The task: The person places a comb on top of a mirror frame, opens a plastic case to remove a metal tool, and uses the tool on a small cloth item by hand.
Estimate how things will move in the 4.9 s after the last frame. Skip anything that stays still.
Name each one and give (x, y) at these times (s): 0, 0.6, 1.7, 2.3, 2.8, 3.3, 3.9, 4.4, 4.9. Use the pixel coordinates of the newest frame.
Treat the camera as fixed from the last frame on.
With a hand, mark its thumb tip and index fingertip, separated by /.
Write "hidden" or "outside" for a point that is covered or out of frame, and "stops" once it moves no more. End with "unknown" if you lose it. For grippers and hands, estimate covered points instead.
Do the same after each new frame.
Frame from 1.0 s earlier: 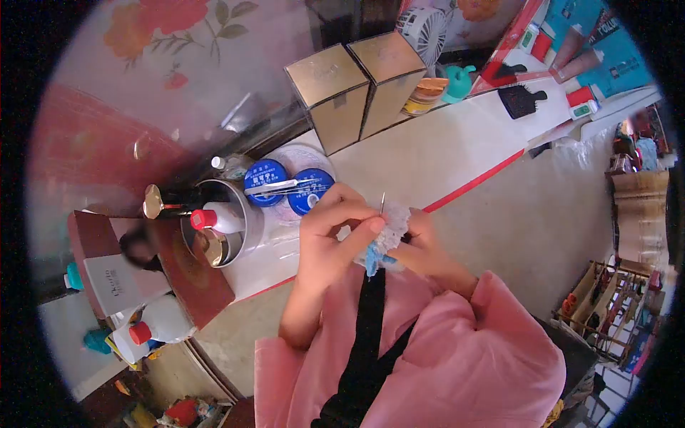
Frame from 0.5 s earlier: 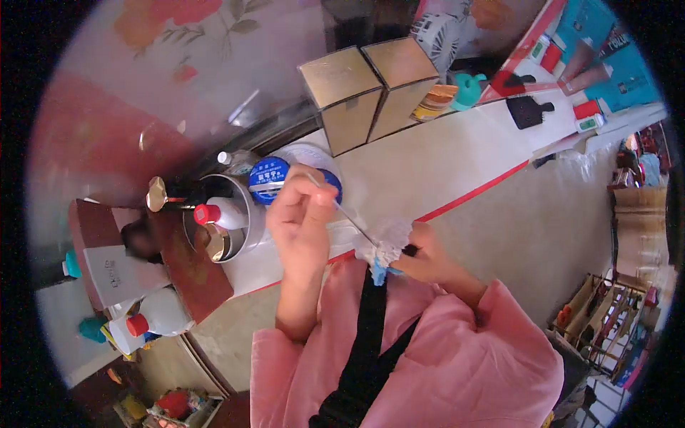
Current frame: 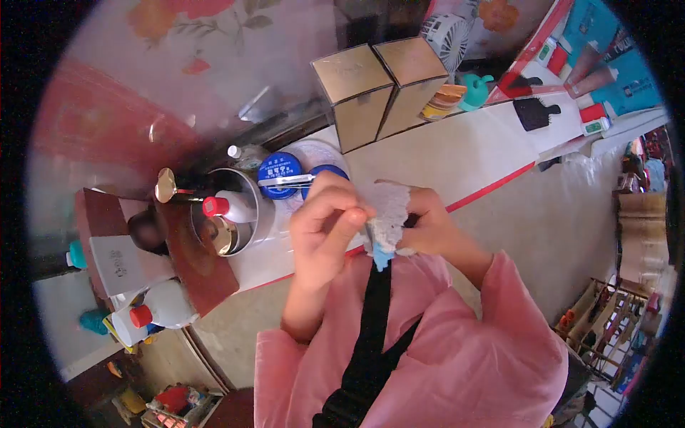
white and blue small cloth: (386, 219) (381, 217) (452, 168) (417, 170) stops
thin metal tool: (368, 223) (362, 223) (274, 241) (298, 266) (301, 259) (314, 255) (305, 249) (323, 239) (331, 234)
left hand: (365, 213)/(362, 213) (369, 229)/(361, 223) (239, 236)/(248, 233) (280, 266)/(286, 265) (287, 258)/(293, 257) (296, 255)/(303, 255) (287, 259)/(280, 253) (317, 257)/(312, 245) (332, 255)/(325, 238)
right hand: (380, 232)/(373, 215) (370, 240)/(370, 226) (444, 165)/(447, 150) (337, 267)/(331, 257) (327, 268)/(324, 258) (335, 262)/(330, 256) (330, 251)/(326, 244) (348, 237)/(345, 231) (357, 236)/(354, 230)

